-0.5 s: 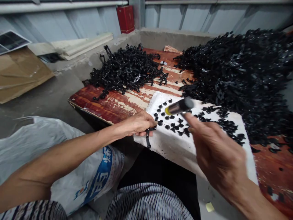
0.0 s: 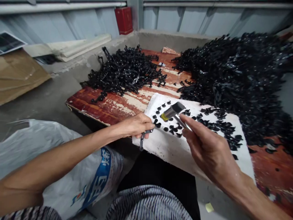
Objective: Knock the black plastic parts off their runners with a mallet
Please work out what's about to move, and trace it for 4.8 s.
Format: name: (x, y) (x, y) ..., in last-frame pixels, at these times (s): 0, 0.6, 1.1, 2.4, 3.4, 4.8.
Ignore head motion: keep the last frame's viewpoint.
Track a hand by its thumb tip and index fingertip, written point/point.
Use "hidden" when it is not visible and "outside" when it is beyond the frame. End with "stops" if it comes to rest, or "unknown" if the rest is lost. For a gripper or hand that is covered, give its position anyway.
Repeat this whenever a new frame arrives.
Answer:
yellow-tipped mallet with black handle: (176, 114) (165, 107) (160, 109) (189, 123) (161, 107) (203, 136)
black plastic branched runner: (145, 133) (151, 126) (144, 121) (147, 115) (145, 115) (160, 140)
left hand: (153, 127)/(149, 134) (150, 119)/(146, 116) (152, 119)/(149, 120) (152, 115)/(146, 113) (150, 114)/(148, 114) (165, 132)/(157, 139)
right hand: (185, 131)/(177, 117) (160, 117)/(165, 120) (155, 118)/(160, 120) (183, 134)/(187, 138) (177, 121)/(165, 109) (210, 155)/(205, 141)

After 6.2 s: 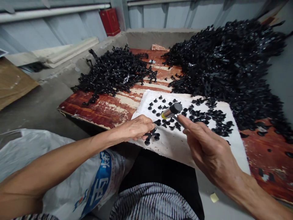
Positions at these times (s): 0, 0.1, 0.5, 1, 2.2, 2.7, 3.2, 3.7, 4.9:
yellow-tipped mallet with black handle: (174, 112) (179, 107) (168, 111) (174, 109) (176, 127) (169, 121) (190, 120) (194, 123) (196, 124)
black plastic branched runner: (152, 133) (152, 133) (152, 132) (153, 137) (157, 140) (151, 139) (154, 136) (156, 133) (158, 133)
left hand: (155, 125)/(148, 132) (153, 126)/(147, 131) (155, 125)/(148, 132) (161, 131)/(151, 137) (166, 135)/(160, 144) (155, 134)/(152, 142) (160, 132)/(156, 137) (167, 130)/(156, 135) (165, 131)/(158, 135)
right hand: (190, 135)/(177, 116) (192, 134)/(181, 112) (191, 134)/(174, 115) (178, 125)/(172, 110) (181, 139)/(178, 136) (185, 134)/(173, 124) (194, 132)/(191, 125) (198, 135)/(194, 129) (200, 137)/(195, 130)

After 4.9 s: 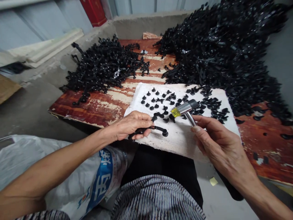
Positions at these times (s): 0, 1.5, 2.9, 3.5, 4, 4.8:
yellow-tipped mallet with black handle: (189, 115) (188, 115) (165, 99) (169, 100) (198, 104) (249, 110)
right hand: (193, 127)/(189, 121) (194, 128)/(189, 120) (183, 121)/(167, 106) (183, 124)/(168, 108) unknown

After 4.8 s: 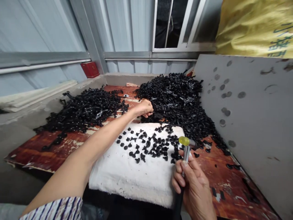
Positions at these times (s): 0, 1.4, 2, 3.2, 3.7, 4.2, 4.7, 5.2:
yellow-tipped mallet with black handle: (186, 152) (184, 162) (176, 161) (175, 160) (176, 160) (175, 159) (140, 140) (129, 148)
black plastic branched runner: hidden (168, 198) (118, 174) (122, 168) (122, 168) (124, 169) stops
left hand: (152, 112)/(153, 110) (171, 182)/(170, 191) (128, 161)/(122, 170) (127, 157)/(123, 165) (127, 157)/(124, 165) (127, 159)/(125, 166) stops
right hand: (181, 159)/(179, 153) (170, 172)/(173, 169) (166, 174)/(167, 166) (166, 174)/(168, 166) (167, 174)/(168, 166) (165, 171)/(165, 164) (151, 162)/(139, 144) (150, 164)/(131, 148)

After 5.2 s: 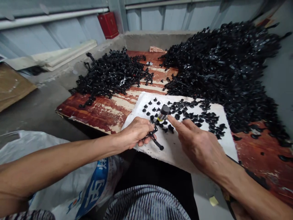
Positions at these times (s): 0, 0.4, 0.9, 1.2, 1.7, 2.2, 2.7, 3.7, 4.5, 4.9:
yellow-tipped mallet with black handle: (164, 114) (168, 112) (161, 124) (182, 122) (185, 126) (184, 126) (180, 127) (184, 128) (182, 129) (174, 119)
black plastic branched runner: (152, 134) (152, 134) (138, 137) (146, 139) (150, 135) (149, 135) (149, 134) (150, 133) (148, 133) (147, 133)
left hand: (154, 127)/(153, 133) (155, 127)/(153, 133) (144, 128)/(141, 136) (153, 135)/(146, 141) (157, 132)/(148, 138) (159, 132)/(147, 137) (160, 130)/(147, 137) (159, 130)/(147, 137) (158, 130)/(146, 135) (155, 132)/(147, 134)
right hand: (187, 134)/(168, 114) (184, 134)/(170, 115) (181, 140)/(168, 125) (190, 138)/(183, 122) (193, 143)/(186, 127) (193, 144)/(186, 126) (194, 148)/(184, 130) (194, 149)/(190, 128) (193, 149)/(188, 128) (189, 140)/(177, 121)

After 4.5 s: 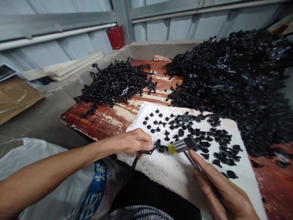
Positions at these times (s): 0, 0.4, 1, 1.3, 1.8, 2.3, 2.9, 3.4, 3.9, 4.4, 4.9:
yellow-tipped mallet with black handle: (185, 150) (175, 138) (184, 135) (170, 136) (179, 133) (173, 161) (179, 164) (180, 155) (180, 151) (192, 156) (200, 157)
black plastic branched runner: (145, 152) (144, 152) (143, 153) (144, 153) (148, 161) (161, 193) (158, 165) (146, 156) (143, 152) (150, 154) (150, 152)
left hand: (157, 150)/(144, 153) (154, 152)/(145, 152) (152, 151)/(145, 153) (153, 151)/(145, 154) (157, 156)/(147, 161) (162, 178)/(156, 186) (163, 150)/(159, 158) (156, 151)/(153, 152) (152, 148)/(152, 148) (163, 148)/(158, 153) (160, 146)/(158, 152)
right hand: (198, 178)/(191, 153) (193, 166)/(178, 143) (194, 168)/(178, 142) (194, 166)/(174, 142) (177, 155)/(172, 137) (170, 187)/(173, 176) (175, 180)/(176, 173) (199, 179)/(187, 162) (197, 176)/(186, 159) (209, 182)/(197, 164) (212, 182)/(204, 167)

